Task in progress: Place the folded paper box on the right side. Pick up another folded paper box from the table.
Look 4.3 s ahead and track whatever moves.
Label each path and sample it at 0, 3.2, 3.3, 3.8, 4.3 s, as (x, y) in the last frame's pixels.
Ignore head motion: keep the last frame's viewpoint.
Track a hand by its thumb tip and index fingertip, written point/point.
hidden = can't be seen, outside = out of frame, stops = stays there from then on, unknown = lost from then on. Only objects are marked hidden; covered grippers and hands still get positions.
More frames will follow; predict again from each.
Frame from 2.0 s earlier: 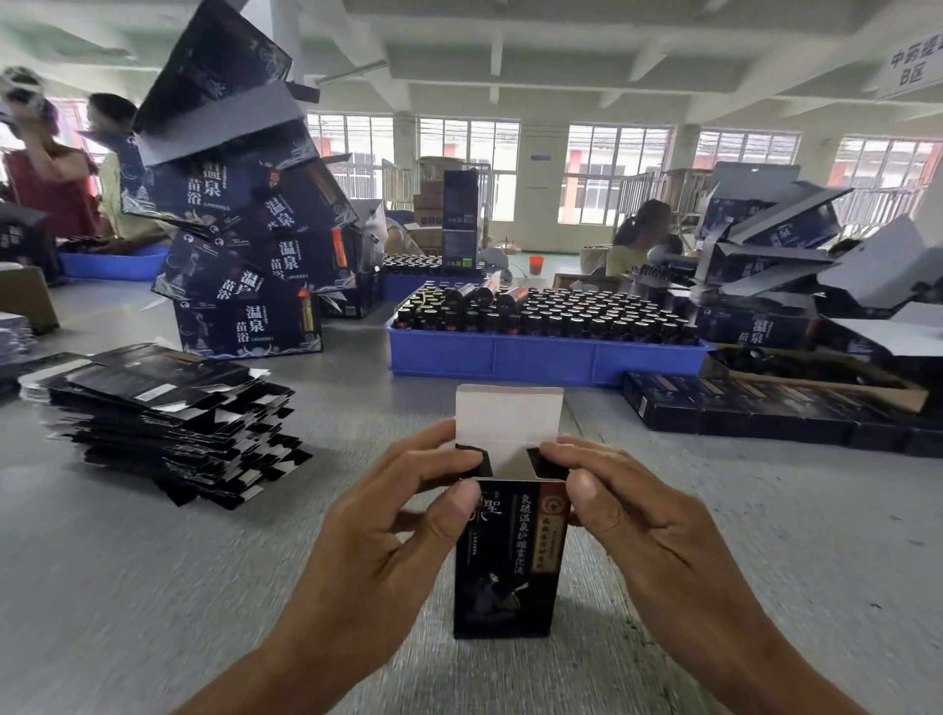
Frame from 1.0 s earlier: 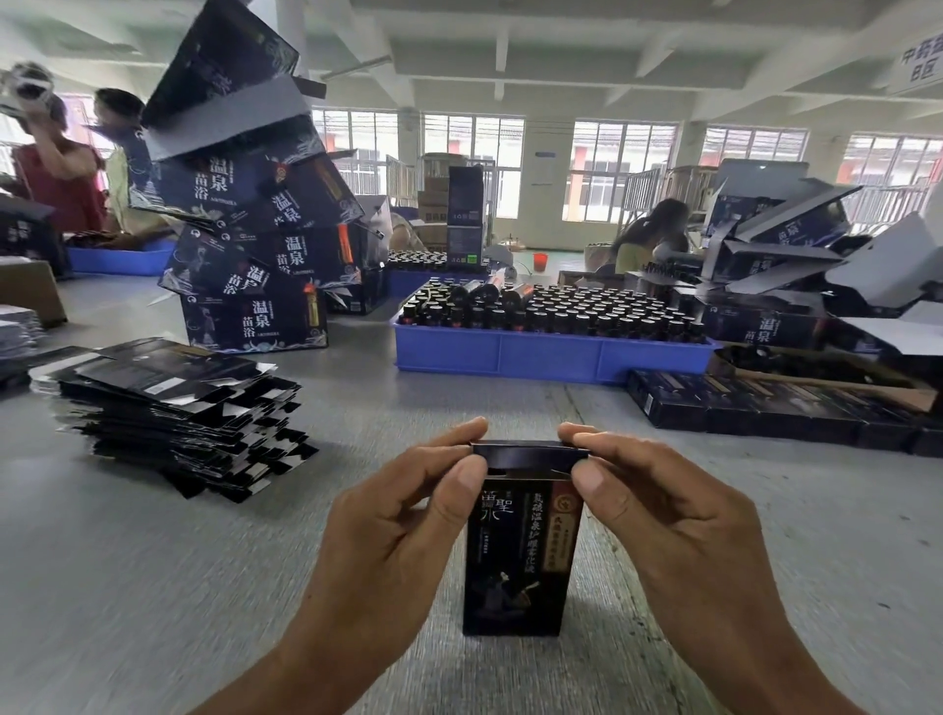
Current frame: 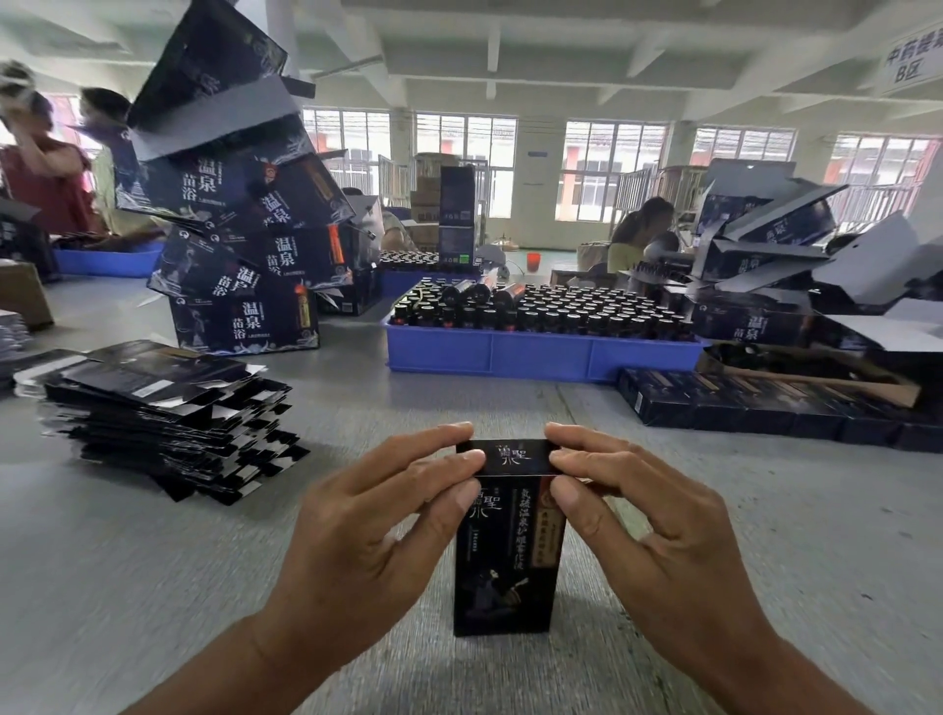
dark printed paper box: (507, 540) (614, 389) stops
dark printed paper box: (144, 370) (144, 370) (143, 371) (138, 375) (179, 312)

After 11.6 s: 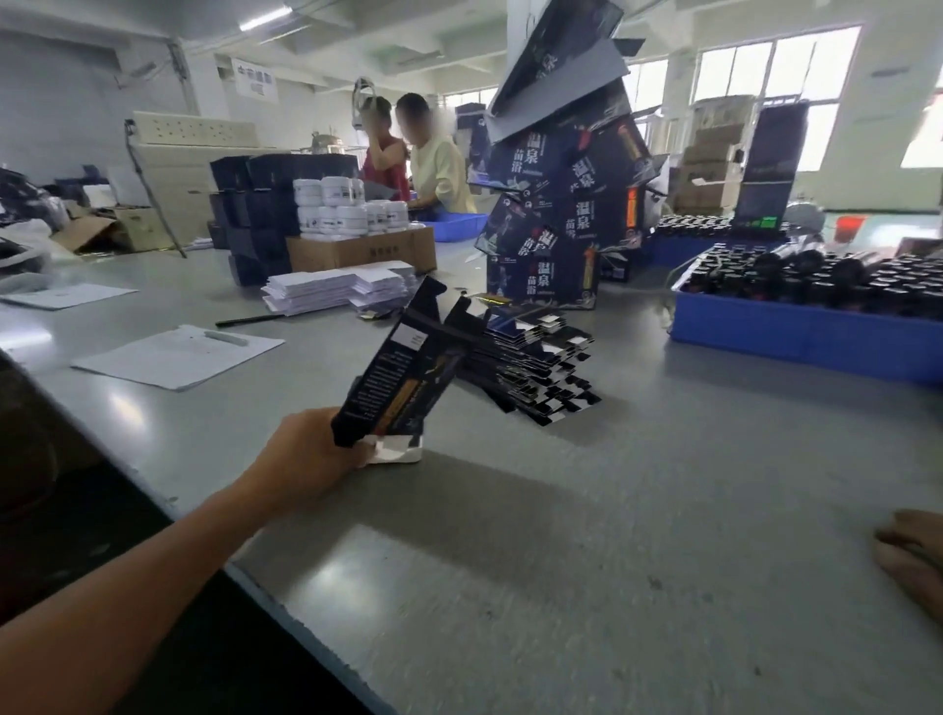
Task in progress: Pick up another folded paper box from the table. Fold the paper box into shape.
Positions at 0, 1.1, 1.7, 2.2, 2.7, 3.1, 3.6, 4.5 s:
dark printed paper box: hidden hidden (845, 415) (890, 408) (828, 474) (806, 543) (930, 541) (907, 501)
flat dark paper box blank: hidden hidden outside outside outside (549, 462) stops

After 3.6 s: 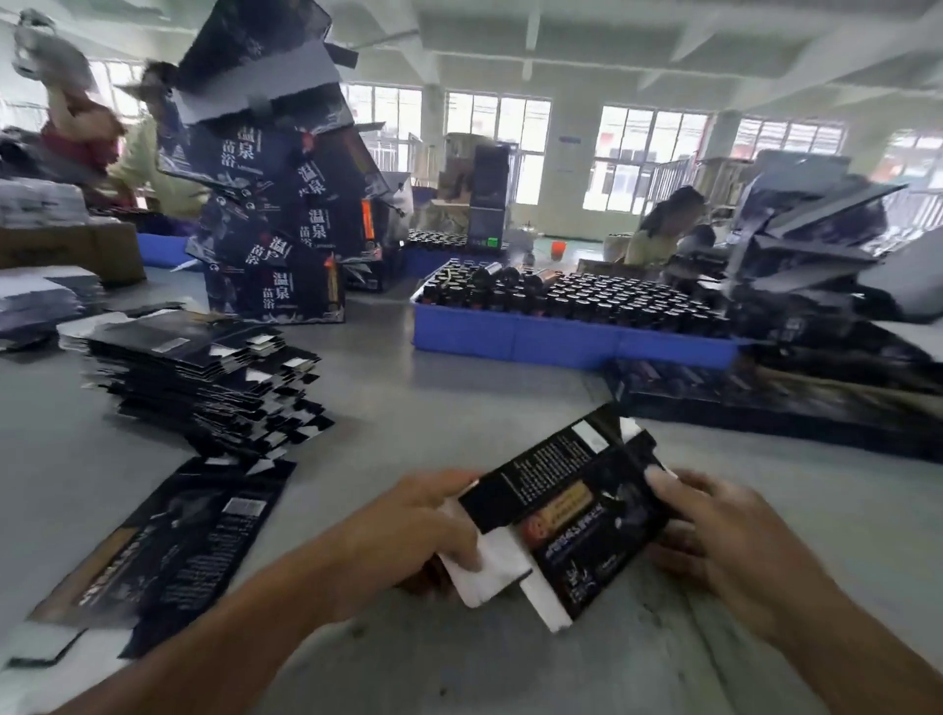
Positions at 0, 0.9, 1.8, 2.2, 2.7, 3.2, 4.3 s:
dark printed paper box: (567, 509) (547, 483) (509, 512) (517, 502) (533, 496) (529, 490) (529, 482)
left hand: (471, 564)/(523, 501) (555, 520)/(493, 383) (514, 586)/(535, 458) (590, 600)/(542, 435) (577, 566)/(579, 437) (540, 557)/(572, 476) (524, 546)/(562, 466)
right hand: (640, 475)/(637, 480) (651, 496)/(632, 450) (618, 503)/(603, 478) (603, 519)/(592, 482) (613, 500)/(624, 419) (609, 503)/(632, 443) (569, 599)/(576, 450)

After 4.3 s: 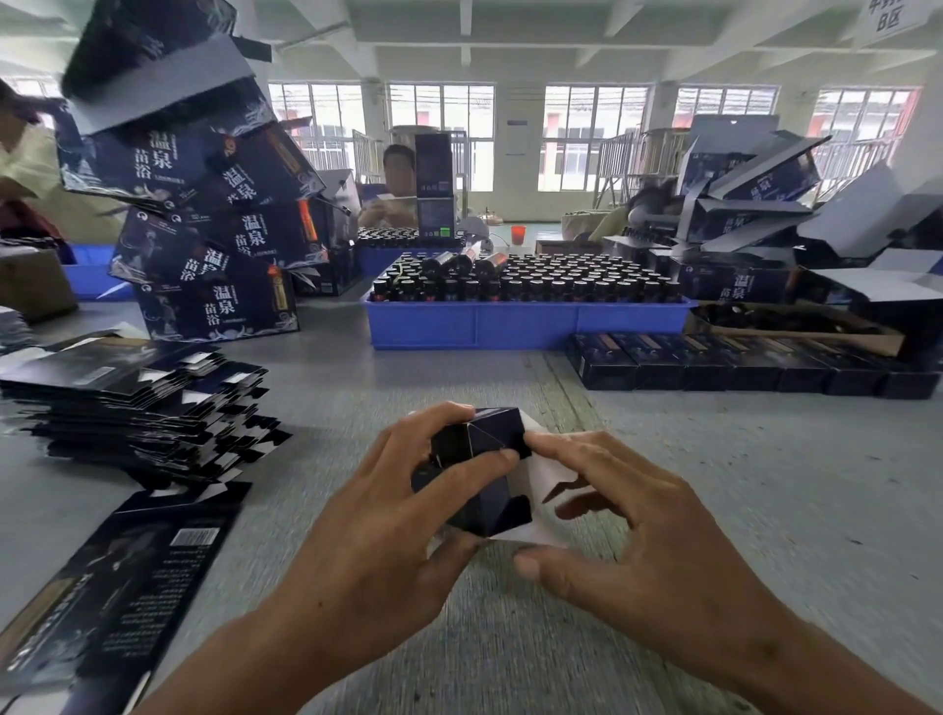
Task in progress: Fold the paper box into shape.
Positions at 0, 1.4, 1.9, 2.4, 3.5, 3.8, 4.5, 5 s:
dark printed paper box: (471, 472) (478, 474) (498, 482) (511, 486) (516, 490) (515, 484) (515, 480) (527, 502)
left hand: (478, 538)/(506, 450) (478, 538)/(504, 455) (511, 537)/(495, 409) (527, 548)/(514, 417) (538, 556)/(525, 408) (533, 543)/(515, 402) (477, 465)/(460, 406) (507, 506)/(472, 418)
right hand: (515, 587)/(513, 432) (561, 472)/(542, 417) (562, 490)/(546, 462) (548, 482)/(548, 472) (555, 476)/(549, 470) (545, 484)/(550, 422) (517, 556)/(517, 491) (554, 500)/(563, 417)

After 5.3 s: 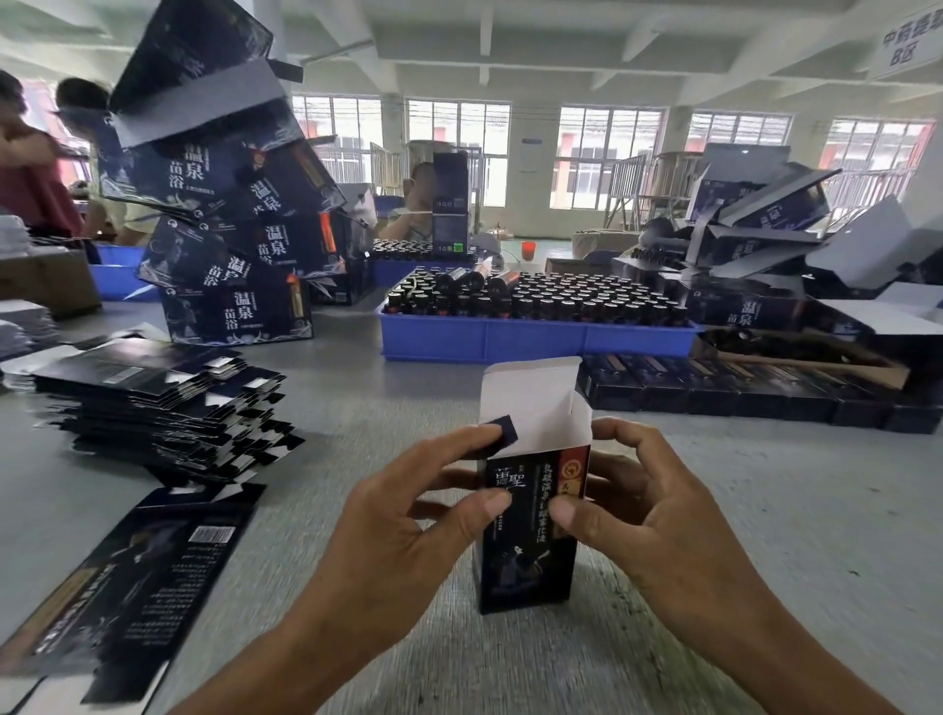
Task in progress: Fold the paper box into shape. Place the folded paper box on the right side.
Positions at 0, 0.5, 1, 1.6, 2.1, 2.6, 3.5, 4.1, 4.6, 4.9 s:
dark printed paper box: (529, 519) (527, 527) (525, 538) (527, 530) (530, 537) (528, 539) (523, 525) (540, 496) (563, 393) (560, 378)
left hand: (505, 497)/(502, 427) (490, 483)/(502, 436) (488, 480)/(500, 454) (490, 475)/(497, 454) (494, 480)/(502, 450) (491, 472)/(489, 405) (510, 512)/(505, 427) (470, 501)/(464, 463) (478, 530)/(487, 496) (466, 516)/(474, 506)
right hand: (554, 517)/(583, 438) (574, 482)/(569, 413) (597, 471)/(560, 425) (601, 472)/(593, 445) (609, 457)/(592, 428) (607, 468)/(590, 450) (575, 485)/(571, 431) (516, 555)/(517, 470) (567, 413)/(561, 383) (565, 395)/(563, 365)

